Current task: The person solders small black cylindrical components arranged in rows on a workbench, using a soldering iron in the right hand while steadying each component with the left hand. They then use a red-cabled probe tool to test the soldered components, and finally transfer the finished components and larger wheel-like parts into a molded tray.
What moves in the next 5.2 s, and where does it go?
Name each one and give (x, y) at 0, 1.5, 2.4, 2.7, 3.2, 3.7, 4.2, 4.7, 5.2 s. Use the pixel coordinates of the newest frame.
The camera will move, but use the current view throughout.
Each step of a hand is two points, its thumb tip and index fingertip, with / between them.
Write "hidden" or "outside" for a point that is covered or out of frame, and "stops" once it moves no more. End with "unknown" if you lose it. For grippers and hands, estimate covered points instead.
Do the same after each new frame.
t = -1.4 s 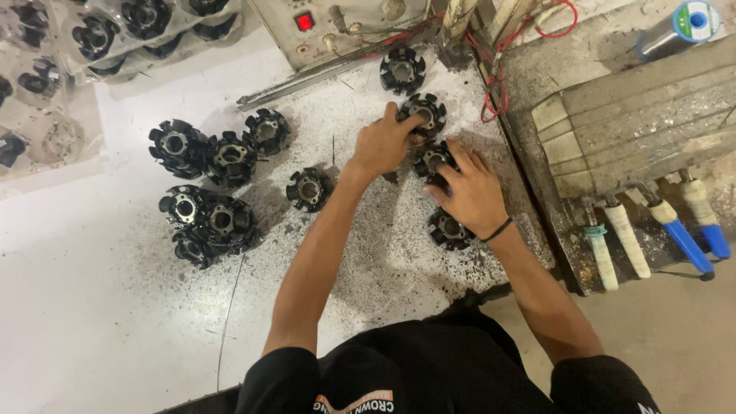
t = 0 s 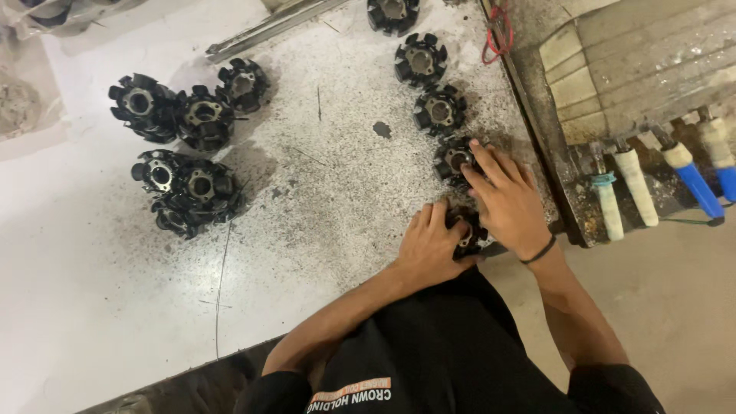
black stator core: (463, 231) (472, 213) stops
black stator core: (243, 84) (347, 51) (341, 27) stops
black stator core: (205, 114) (330, 131) (359, 82) stops
black stator core: hidden (207, 120) (207, 120) (219, 116) (382, 159) (381, 138) stops
black stator core: hidden hidden hidden hidden (280, 135) (355, 193) (407, 199) (401, 189) (406, 190)
black stator core: (205, 186) (205, 186) (205, 186) (205, 186) (205, 186) (205, 186) (205, 186) (210, 177) (422, 248)
left hand: (472, 255)/(460, 226) (333, 160)/(332, 136) (332, 63)/(309, 30) (256, 127)/(225, 117) (380, 173)/(367, 156) (357, 224)/(355, 200) (391, 165)/(387, 139) (251, 180)/(216, 179) (406, 255)/(413, 230)
right hand: (473, 198)/(469, 174) (361, 88)/(361, 65) (364, 128)/(380, 97) (370, 120)/(379, 86) (384, 131)/(377, 105) (390, 166)/(392, 142) (402, 225)/(413, 200) (408, 223)/(418, 190) (430, 263)/(426, 236)

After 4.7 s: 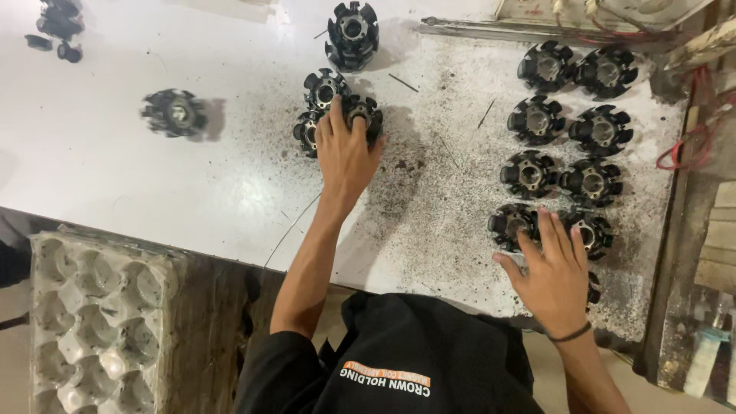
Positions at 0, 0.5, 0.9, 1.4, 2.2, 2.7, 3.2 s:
black stator core: (361, 118) (502, 288) (508, 277) stops
black stator core: hidden (373, 129) (373, 129) (417, 149) (453, 110) (458, 103) (489, 56)
black stator core: hidden hidden hidden (369, 136) (359, 152) (462, 183) (478, 120)
left hand: (385, 141)/(360, 123) (479, 284)/(502, 268) (474, 223)/(488, 194) (434, 174)/(414, 148) (353, 146)/(359, 154) (453, 138)/(462, 112) (489, 91)/(487, 68)
right hand: (497, 258)/(522, 237) (495, 304)/(506, 280) (484, 296)/(509, 285) (448, 215)/(462, 183) (459, 142)/(465, 125) (456, 210)/(469, 192) (456, 141)/(479, 129)

